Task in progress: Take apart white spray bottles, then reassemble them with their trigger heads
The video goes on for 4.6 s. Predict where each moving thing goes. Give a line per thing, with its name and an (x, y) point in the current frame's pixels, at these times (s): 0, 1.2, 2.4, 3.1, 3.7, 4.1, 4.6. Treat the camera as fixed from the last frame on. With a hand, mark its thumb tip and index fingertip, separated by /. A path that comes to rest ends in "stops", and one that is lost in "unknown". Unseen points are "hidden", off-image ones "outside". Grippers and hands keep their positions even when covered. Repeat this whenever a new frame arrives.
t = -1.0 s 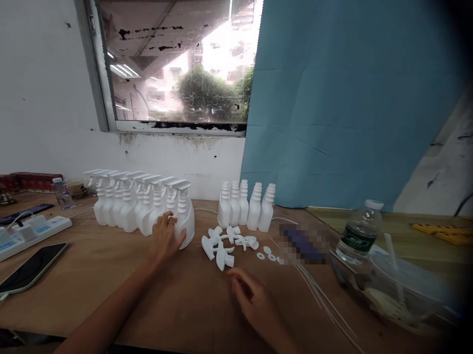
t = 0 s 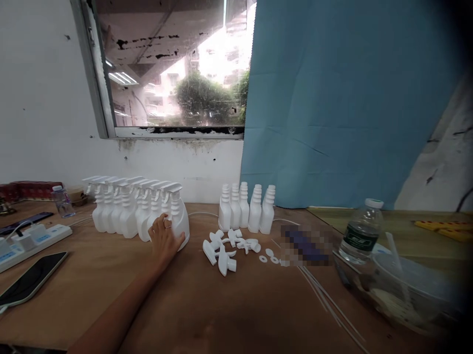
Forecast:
white trigger head: (210, 252) (210, 252) (210, 252) (200, 259) (213, 303) (223, 313) (212, 310)
white ring gasket: (263, 259) (263, 259) (263, 259) (261, 262) (250, 290) (242, 288) (214, 305)
left hand: (179, 231)/(173, 221) (178, 230)/(168, 220) (200, 259)/(206, 252) (202, 262)/(197, 250) (210, 311)/(216, 284) (218, 322)/(217, 303) (219, 322)/(220, 300)

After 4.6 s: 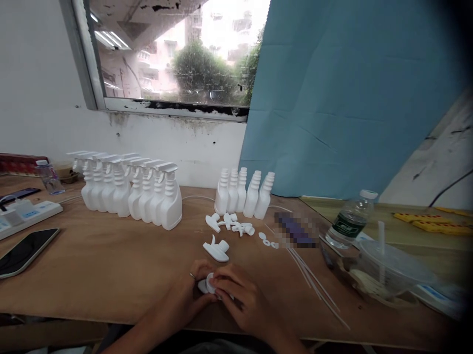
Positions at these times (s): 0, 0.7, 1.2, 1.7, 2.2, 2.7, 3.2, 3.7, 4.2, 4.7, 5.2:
white trigger head: (208, 285) (213, 286) (211, 286) (214, 287) stops
thin clear dip tube: hidden hidden hidden hidden hidden (296, 258) (297, 258) (279, 206) (236, 235) (245, 247) (242, 249)
left hand: (214, 295)/(216, 276) (211, 295)/(215, 286) (210, 294)/(217, 294) (209, 294)/(216, 293) (207, 294)/(216, 282) (208, 294)/(215, 280) (208, 296)/(215, 277) (209, 294)/(216, 276) (210, 294)/(218, 272) stops
right hand: (221, 290)/(210, 287) (217, 291)/(209, 285) (218, 290)/(210, 294) (226, 288)/(211, 294) (297, 260)/(297, 258) (303, 259)/(301, 269) (302, 258)/(301, 269) (274, 237)/(269, 232) (215, 261)/(221, 264) (213, 270)/(217, 274) (215, 268)/(214, 276)

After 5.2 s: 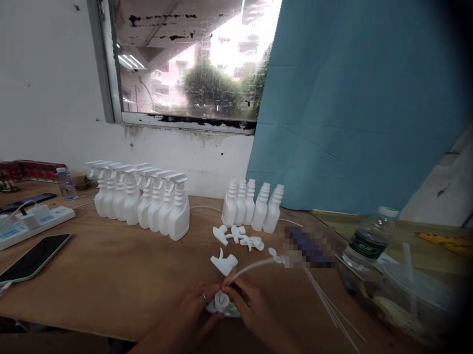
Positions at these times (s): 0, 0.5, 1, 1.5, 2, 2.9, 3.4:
thin clear dip tube: (253, 265) (257, 272) (241, 270) (246, 256) (243, 258) (235, 261) (232, 259)
right hand: (225, 285)/(224, 293) (221, 289)/(226, 306) (217, 290)/(219, 306) (221, 298)/(222, 294) (229, 321)/(227, 309) (230, 319)/(228, 311) (233, 320)/(228, 309)

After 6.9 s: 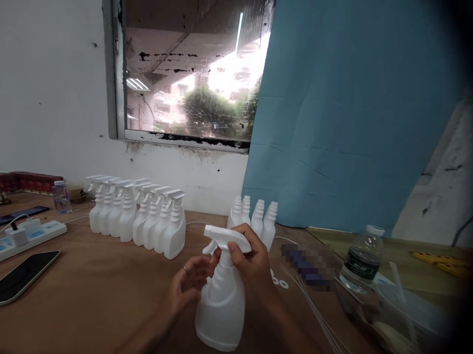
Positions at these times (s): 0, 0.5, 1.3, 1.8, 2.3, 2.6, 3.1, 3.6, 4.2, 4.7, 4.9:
white trigger head: (228, 239) (227, 239) (230, 241) (229, 240) (229, 242) (228, 240) (228, 244) (227, 243) (211, 232) (188, 201) (188, 199)
white plastic bottle body: (221, 307) (222, 308) (223, 308) (222, 308) (222, 309) (220, 307) (220, 310) (221, 311) (209, 292) (187, 244) (187, 238)
left hand: (202, 292)/(209, 262) (223, 239)/(220, 231) (223, 240)/(220, 232) (224, 239)/(221, 231) (225, 239)/(222, 233) (225, 238)/(222, 232) (225, 240)/(222, 234) (211, 246)/(208, 224) (192, 300)/(193, 282) (181, 249)/(176, 243) (183, 243)/(177, 237)
right hand: (226, 239)/(228, 241) (231, 246)/(229, 235) (223, 256)/(224, 236) (226, 254)/(223, 235) (232, 256)/(223, 255) (225, 257)/(222, 244) (231, 256)/(223, 246) (217, 262)/(216, 254) (213, 253)/(211, 239) (275, 276)/(269, 276) (288, 285)/(278, 279)

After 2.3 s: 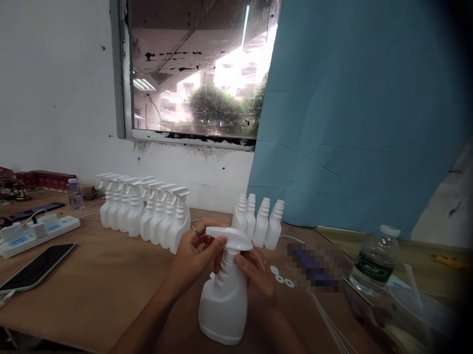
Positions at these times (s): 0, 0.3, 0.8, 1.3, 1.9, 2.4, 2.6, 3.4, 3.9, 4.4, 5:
white trigger head: (231, 239) (230, 237) (230, 241) (229, 240) (214, 229) (192, 200) (192, 197) stops
white trigger head: (226, 283) (226, 283) (226, 283) (226, 283) (226, 283) (226, 283) (226, 283) (229, 281) (232, 300) stops
white ring gasket: (279, 278) (279, 278) (279, 278) (279, 278) (279, 278) (279, 278) (279, 278) (254, 307) (237, 293) hidden hidden
white plastic bottle body: (223, 304) (222, 302) (222, 305) (223, 306) (212, 288) (191, 241) (191, 236) stops
left hand: (226, 237)/(224, 230) (227, 235)/(224, 229) (227, 237)/(224, 231) (213, 243)/(210, 222) (195, 295)/(196, 278) (186, 246)/(181, 240) (188, 241)/(182, 234) (225, 286)/(234, 271) (227, 309)/(225, 292) (231, 309)/(230, 300) (230, 311)/(231, 303)
right hand: (234, 253)/(225, 252) (227, 254)/(224, 242) (232, 253)/(226, 243) (219, 259)/(218, 251) (215, 250)/(214, 237) (279, 276)/(274, 276) (294, 285)/(284, 279) (258, 310)/(249, 307) (249, 302)/(234, 289) (245, 312)/(235, 298) (244, 307)/(232, 299)

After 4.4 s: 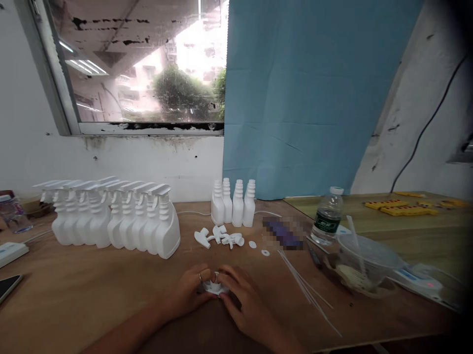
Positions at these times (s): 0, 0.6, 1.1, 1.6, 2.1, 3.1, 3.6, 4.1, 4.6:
white trigger head: (215, 286) (214, 287) (213, 289) (205, 294) (203, 296) (203, 298) stops
thin clear dip tube: hidden hidden hidden (288, 263) (242, 237) (209, 244) (208, 243) (201, 248) (195, 239)
left hand: (215, 294)/(213, 286) (214, 296)/(214, 288) (209, 302)/(208, 290) (197, 312)/(202, 297) (199, 306)/(202, 288) (200, 307)/(204, 293) (200, 307)/(204, 292) (199, 307)/(202, 298) (199, 308)/(204, 296)
right hand: (227, 293)/(216, 283) (225, 289)/(214, 284) (256, 269)/(249, 255) (296, 268)/(296, 281) (246, 242)/(247, 239) (199, 247)/(210, 269) (197, 248)/(209, 269) (194, 251)/(202, 274) (185, 257)/(199, 277)

